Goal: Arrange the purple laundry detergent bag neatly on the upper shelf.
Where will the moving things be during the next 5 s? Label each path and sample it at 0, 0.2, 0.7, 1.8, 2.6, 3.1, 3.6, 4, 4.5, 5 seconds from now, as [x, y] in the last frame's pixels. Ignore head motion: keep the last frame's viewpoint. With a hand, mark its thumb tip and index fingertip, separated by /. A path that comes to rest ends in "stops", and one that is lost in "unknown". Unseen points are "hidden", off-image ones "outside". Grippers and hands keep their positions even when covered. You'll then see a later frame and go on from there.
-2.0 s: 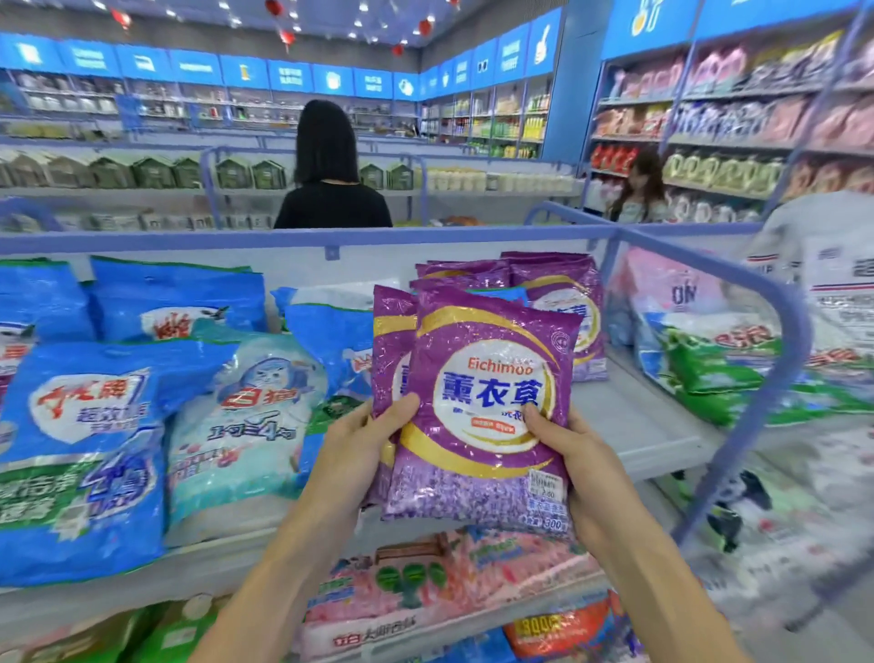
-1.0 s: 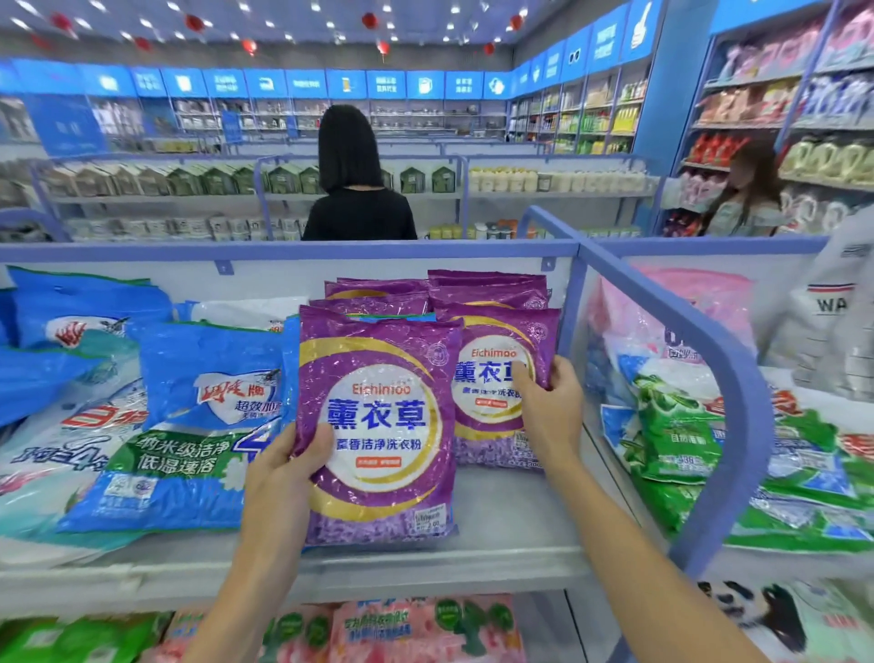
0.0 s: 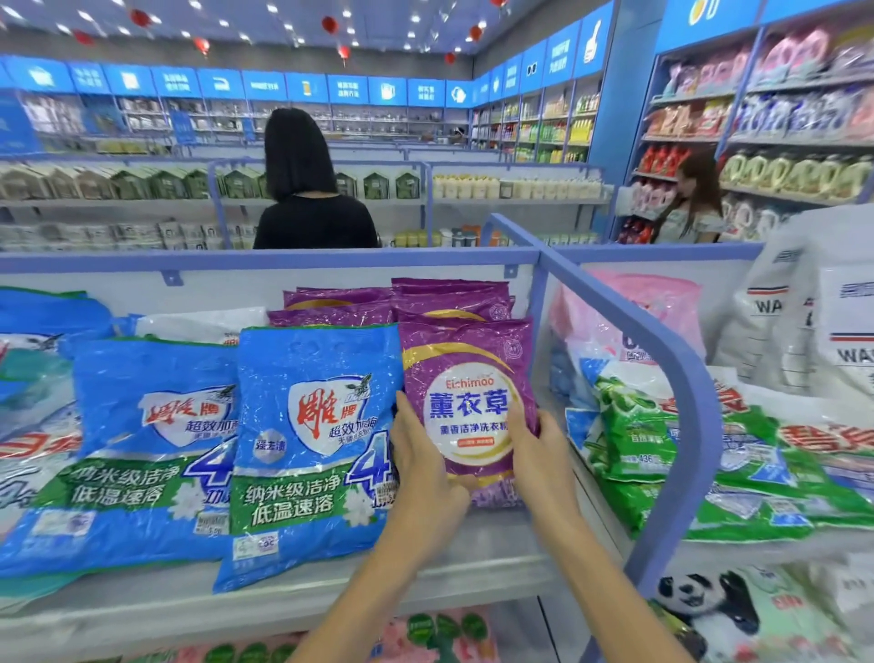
purple detergent bag: [467, 410] [466, 411] [444, 417] stops
blue detergent bag: [318, 444] [318, 444] [318, 444] outside outside outside outside stops
left hand: [473, 477]/[403, 394] [467, 475]/[400, 391] [283, 462]/[241, 434] outside outside outside outside outside outside outside
right hand: [513, 399]/[504, 410] [519, 393]/[506, 404] [402, 477]/[412, 453] [8, 504]/[33, 473] outside outside/[12, 373] outside outside outside outside

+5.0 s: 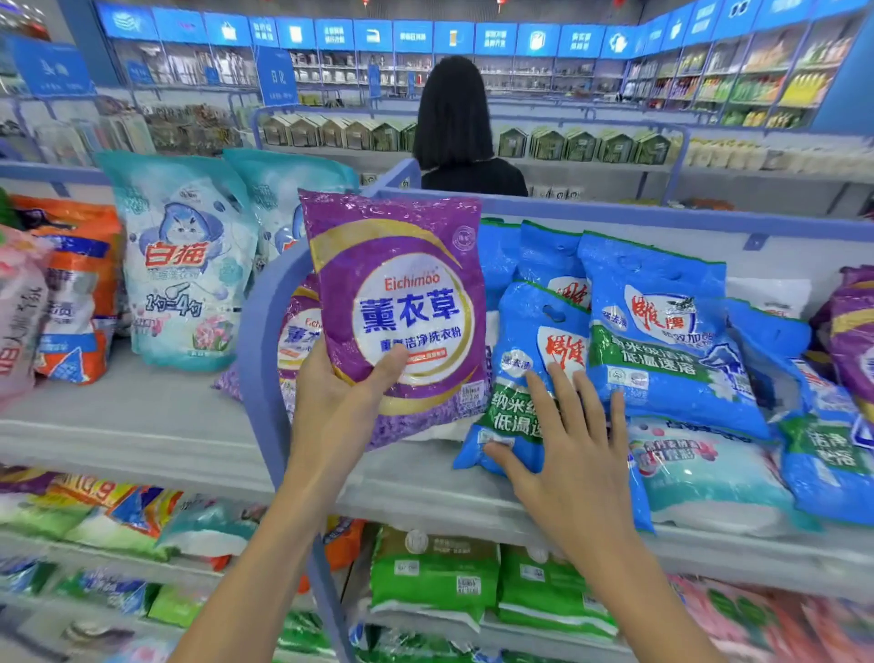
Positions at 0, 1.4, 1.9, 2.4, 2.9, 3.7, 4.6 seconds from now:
purple detergent bag: [403, 317] outside outside outside [335, 553] outside outside
purple detergent bag: [300, 339] [297, 337] [272, 336] [158, 402] outside outside outside
left hand: [404, 354]/[385, 321] outside outside outside outside/[292, 557] outside outside
right hand: [496, 441]/[538, 379] [240, 373]/[331, 365] [221, 372]/[260, 352] [77, 506]/[152, 443] outside outside outside

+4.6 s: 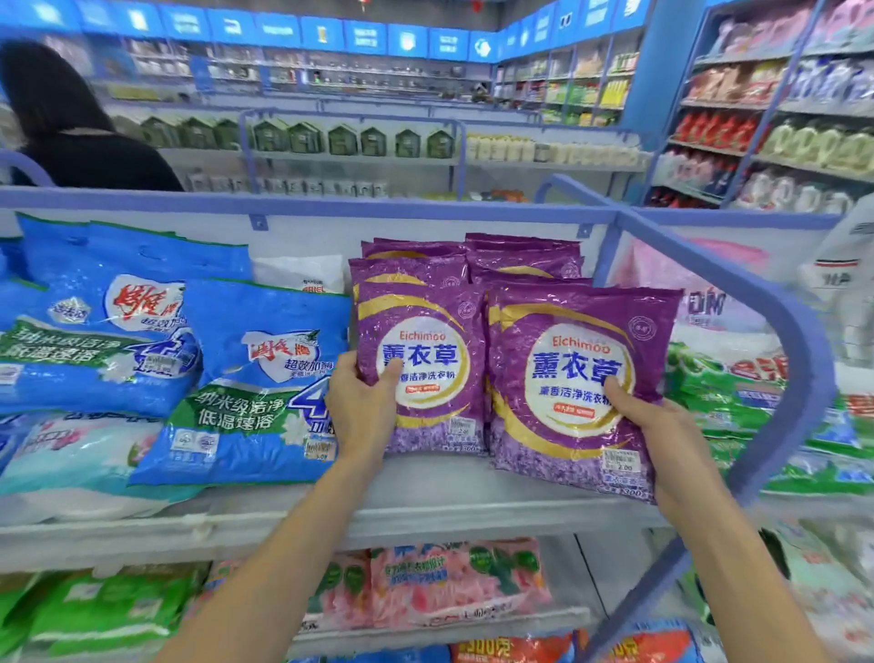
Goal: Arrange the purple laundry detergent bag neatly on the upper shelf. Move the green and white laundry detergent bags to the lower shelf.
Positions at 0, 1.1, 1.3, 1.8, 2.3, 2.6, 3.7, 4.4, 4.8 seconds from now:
purple detergent bag: [576, 385] [549, 395] [542, 379] stops
left hand: [392, 359]/[375, 355] [561, 492]/[524, 386] [558, 479]/[516, 377] [569, 469]/[521, 391] [543, 485]/[501, 423] [436, 529]/[406, 472] outside outside outside
right hand: [601, 388]/[594, 384] [562, 423]/[596, 382] [556, 419]/[595, 367] [569, 427]/[610, 380] [576, 473]/[617, 420] [506, 509]/[542, 449] outside outside outside

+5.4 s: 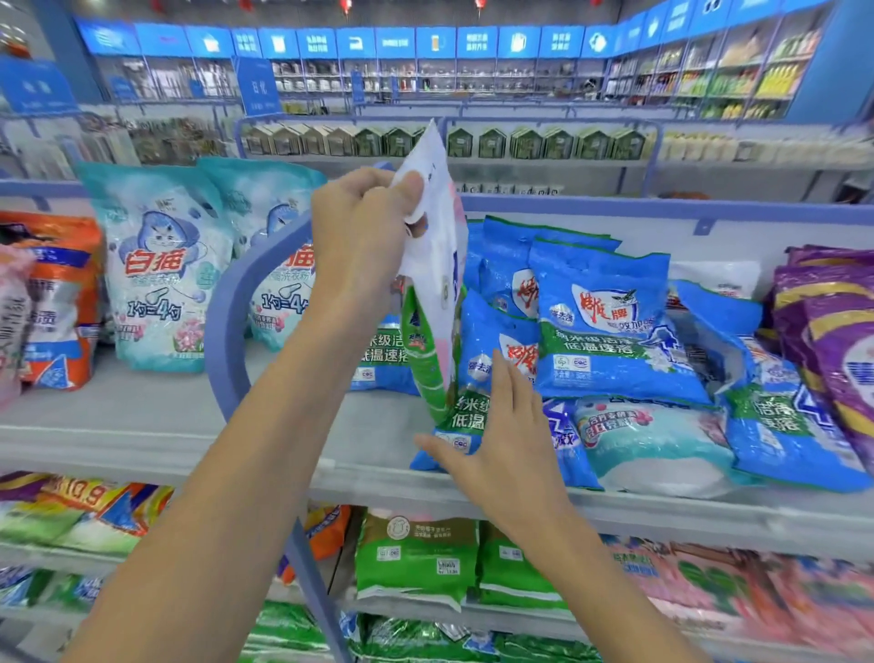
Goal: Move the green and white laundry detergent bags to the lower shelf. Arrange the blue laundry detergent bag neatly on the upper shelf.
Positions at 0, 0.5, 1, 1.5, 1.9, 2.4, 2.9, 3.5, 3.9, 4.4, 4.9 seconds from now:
green and white detergent bags: [434, 280] [447, 243] [399, 353] [621, 594] outside outside [556, 593] [541, 546] [542, 541] [538, 557] [538, 557]
left hand: [416, 183]/[416, 207] [440, 120]/[429, 140] [368, 338]/[398, 311] outside/[578, 582] outside outside [553, 643]/[489, 533] [539, 582]/[502, 519] [530, 580]/[506, 527] [539, 655]/[508, 592] outside/[533, 620]
right hand: [408, 435]/[487, 346] [419, 274]/[440, 282] [463, 364]/[493, 317] [719, 593]/[686, 542] outside outside [594, 580]/[594, 551] [540, 591]/[562, 522] [559, 583]/[575, 530] outside/[605, 613] outside/[646, 634]

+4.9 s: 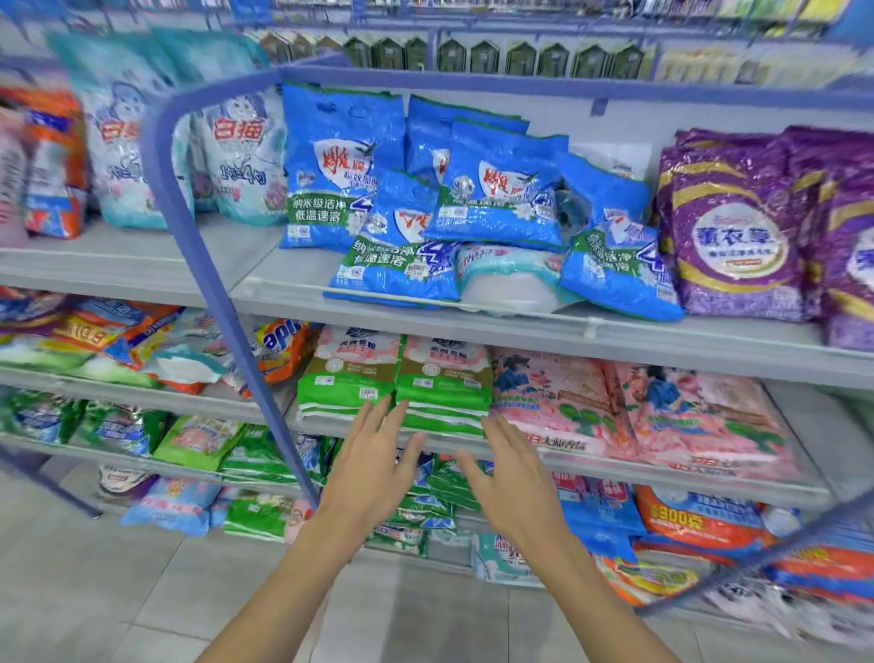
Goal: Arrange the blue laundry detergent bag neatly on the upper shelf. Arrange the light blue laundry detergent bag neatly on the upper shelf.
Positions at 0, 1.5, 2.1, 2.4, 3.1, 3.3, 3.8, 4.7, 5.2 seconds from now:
blue detergent bag: [500, 187] [500, 187] [500, 187] [500, 187] [500, 187] [500, 187] [493, 187] [322, 211] [319, 207]
blue detergent bag: [399, 246] [398, 250] [348, 184] [335, 199] [338, 198] [357, 121] stops
left hand: [421, 430]/[402, 391] [386, 237]/[380, 239] [298, 167]/[269, 104] [348, 199]/[300, 155] [372, 238]/[324, 156] [408, 219]/[384, 156] [471, 211]/[465, 195] [269, 163]/[269, 200] [289, 169]/[258, 153]
right hand: [461, 446]/[487, 409] [401, 251]/[443, 234] [338, 191]/[352, 193] [347, 205]/[350, 187] [384, 193]/[390, 190] [486, 194]/[504, 189] [506, 211]/[515, 208] [347, 194]/[352, 215] [395, 181]/[395, 195]

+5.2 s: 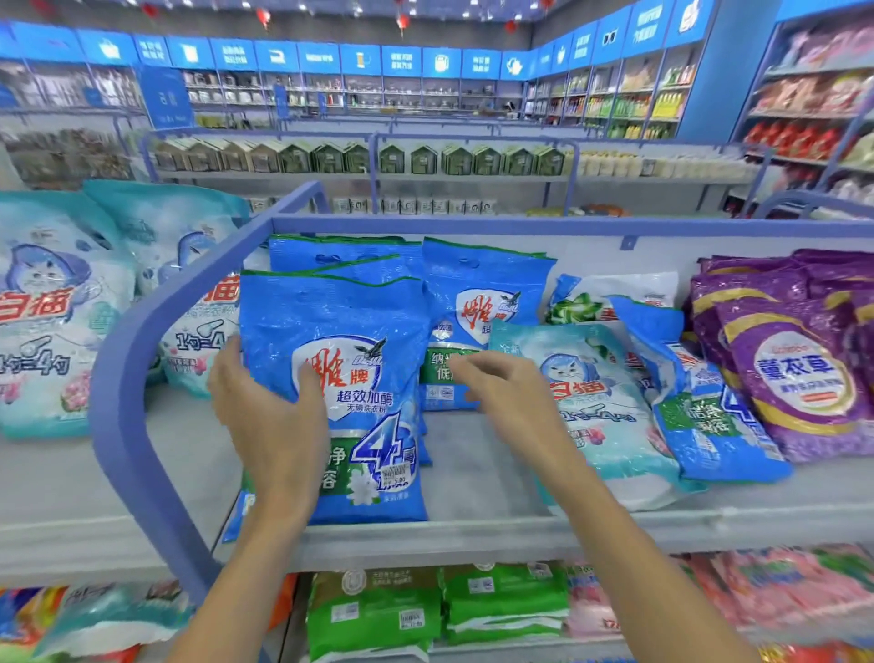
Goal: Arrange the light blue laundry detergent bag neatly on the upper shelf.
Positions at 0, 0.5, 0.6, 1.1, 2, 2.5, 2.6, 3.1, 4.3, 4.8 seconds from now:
light blue detergent bag: [590, 410] [584, 413] [585, 413] [573, 365] outside outside outside [91, 339] [87, 325] outside
left hand: [300, 359]/[249, 340] [578, 406]/[562, 421] [586, 415]/[569, 417] [526, 389]/[515, 367] outside outside outside [88, 334]/[98, 331] [106, 424]/[80, 364] [54, 599]/[55, 544]
right hand: [448, 361]/[445, 373] [619, 422]/[630, 438] [621, 424]/[626, 446] [599, 432]/[609, 385] outside outside outside [158, 389]/[213, 338] [157, 417]/[203, 390] [24, 651]/[110, 551]

